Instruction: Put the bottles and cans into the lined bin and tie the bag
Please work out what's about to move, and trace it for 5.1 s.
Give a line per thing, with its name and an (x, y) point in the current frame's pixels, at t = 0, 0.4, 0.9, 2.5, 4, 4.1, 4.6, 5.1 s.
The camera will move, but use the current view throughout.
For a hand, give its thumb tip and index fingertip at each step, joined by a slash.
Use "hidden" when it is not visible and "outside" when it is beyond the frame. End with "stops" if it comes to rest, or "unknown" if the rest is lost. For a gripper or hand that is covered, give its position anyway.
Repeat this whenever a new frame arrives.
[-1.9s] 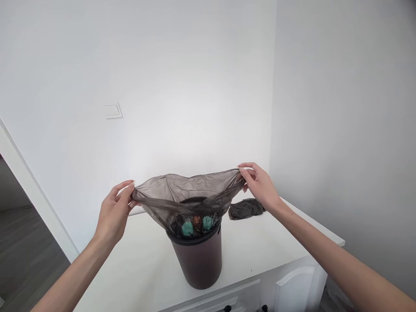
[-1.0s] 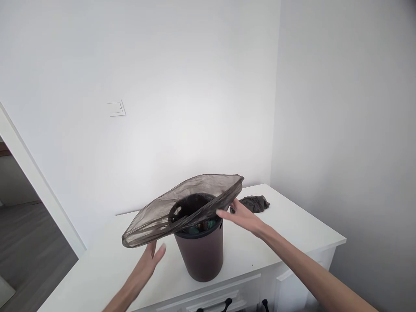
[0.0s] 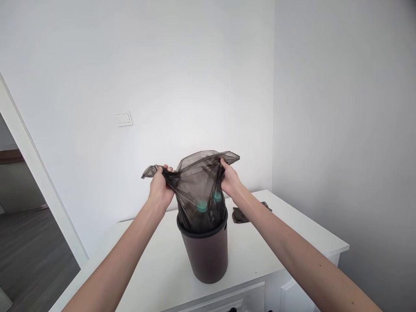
translucent dark gray trash bag: (198, 192) (198, 176) (285, 260) (273, 255) (282, 268) (280, 268) (286, 276) (292, 291)
left hand: (163, 167)/(164, 167) (156, 136)/(144, 137) (239, 168)/(236, 179) (271, 222)/(242, 197) (266, 206)/(270, 208) (263, 206)/(265, 206) (253, 213)/(255, 216) (283, 228)/(284, 222)
right hand: (220, 158)/(214, 160) (232, 114)/(238, 116) (253, 156)/(266, 165) unknown

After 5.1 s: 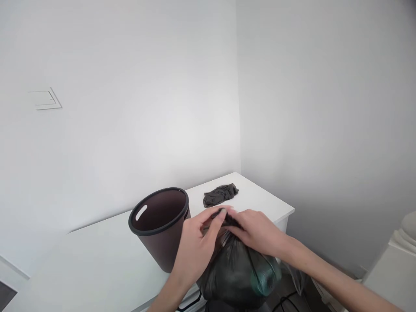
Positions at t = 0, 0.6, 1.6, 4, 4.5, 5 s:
translucent dark gray trash bag: (239, 270) (249, 203) stops
translucent dark gray trash bag: (220, 194) (220, 194) (220, 194) (219, 262) (191, 268) (202, 283)
left hand: (224, 215)/(229, 208) (139, 260)/(138, 255) (147, 267)/(146, 253) (202, 280)/(191, 245) unknown
right hand: (228, 225)/(235, 231) (247, 190)/(255, 203) (205, 231)/(205, 219) (243, 242)/(243, 244) (235, 250)/(227, 223) (241, 229)/(232, 227)

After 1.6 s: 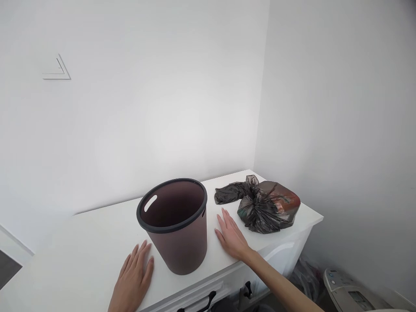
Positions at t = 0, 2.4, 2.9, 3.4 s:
translucent dark gray trash bag: (231, 192) (237, 265) (205, 270) (219, 292)
left hand: (152, 261)/(151, 244) (232, 301)/(214, 248) unknown
right hand: (218, 229)/(218, 215) (301, 259)/(294, 259) (296, 272)/(269, 227) (321, 244)/(286, 235)

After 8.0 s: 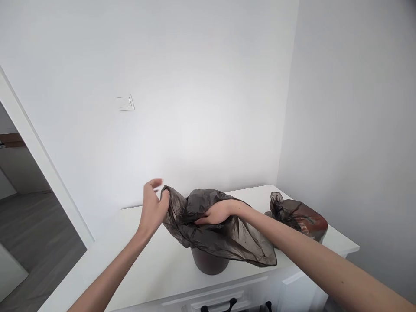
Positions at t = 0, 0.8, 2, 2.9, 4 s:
translucent dark gray trash bag: (214, 227) (211, 218) (208, 222) (255, 183) (255, 183)
purple plastic bin: (210, 253) (210, 253) (211, 228) (257, 193) (257, 193)
left hand: (165, 190)/(162, 183) (187, 212)/(189, 205) unknown
right hand: (195, 221)/(197, 221) (227, 191)/(217, 198) (221, 220)/(221, 219) (236, 235)/(231, 221) (227, 228)/(225, 218)

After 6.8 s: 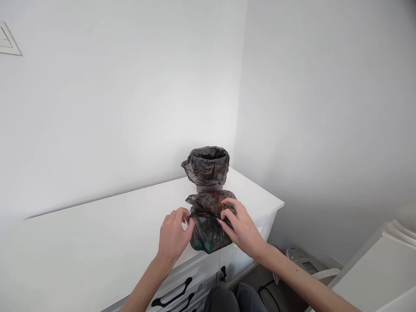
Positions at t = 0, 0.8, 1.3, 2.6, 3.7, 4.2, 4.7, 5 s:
translucent dark gray trash bag: (210, 224) (199, 218) (203, 231) (190, 236) (184, 241) (184, 242) (190, 239) (188, 242)
clear bottle with teal cap: hidden hidden hidden (175, 241) (57, 232) stops
orange drink can: hidden (207, 218) (207, 215) (192, 222) (192, 222) (192, 222) (189, 222) (122, 250)
left hand: (189, 219)/(189, 221) (163, 207)/(167, 209) (143, 217)/(129, 206) (180, 242)/(169, 242) (56, 205)/(30, 224) (122, 244)/(117, 253) (186, 236)/(186, 232) (120, 266)/(105, 247)
right hand: (224, 220)/(223, 221) (225, 198)/(232, 207) (240, 245)/(229, 251) (226, 243)/(210, 226) (227, 204)/(226, 201) stops

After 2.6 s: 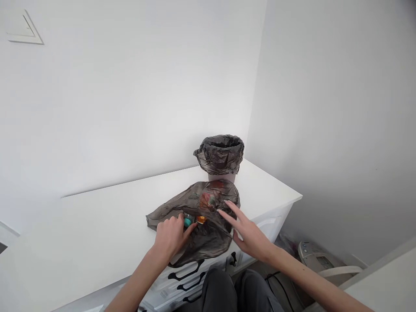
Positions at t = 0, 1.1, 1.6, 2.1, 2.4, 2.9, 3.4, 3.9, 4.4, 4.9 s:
translucent dark gray trash bag: (203, 218) (196, 224) (196, 224) (201, 221) (200, 224) (198, 224) (200, 225) (200, 224) stops
clear bottle with teal cap: (188, 222) (87, 205) stops
orange drink can: (204, 208) (204, 208) (204, 208) (201, 206) (141, 225) (62, 240) (70, 236) stops
left hand: (193, 223)/(182, 222) (84, 183)/(65, 197) (142, 219)/(137, 227) (199, 217)/(199, 214) (141, 237)/(127, 221) (66, 226)/(29, 227) (80, 220)/(44, 223) (182, 235)/(188, 237) unknown
right hand: (238, 227)/(222, 210) (238, 191)/(238, 189) (239, 191)/(238, 190) (239, 190)/(238, 189) (239, 191)/(238, 190) (238, 193)/(238, 193) (238, 194)/(238, 193) (238, 195)/(238, 194) (235, 189)/(233, 197) (234, 191)/(233, 195)

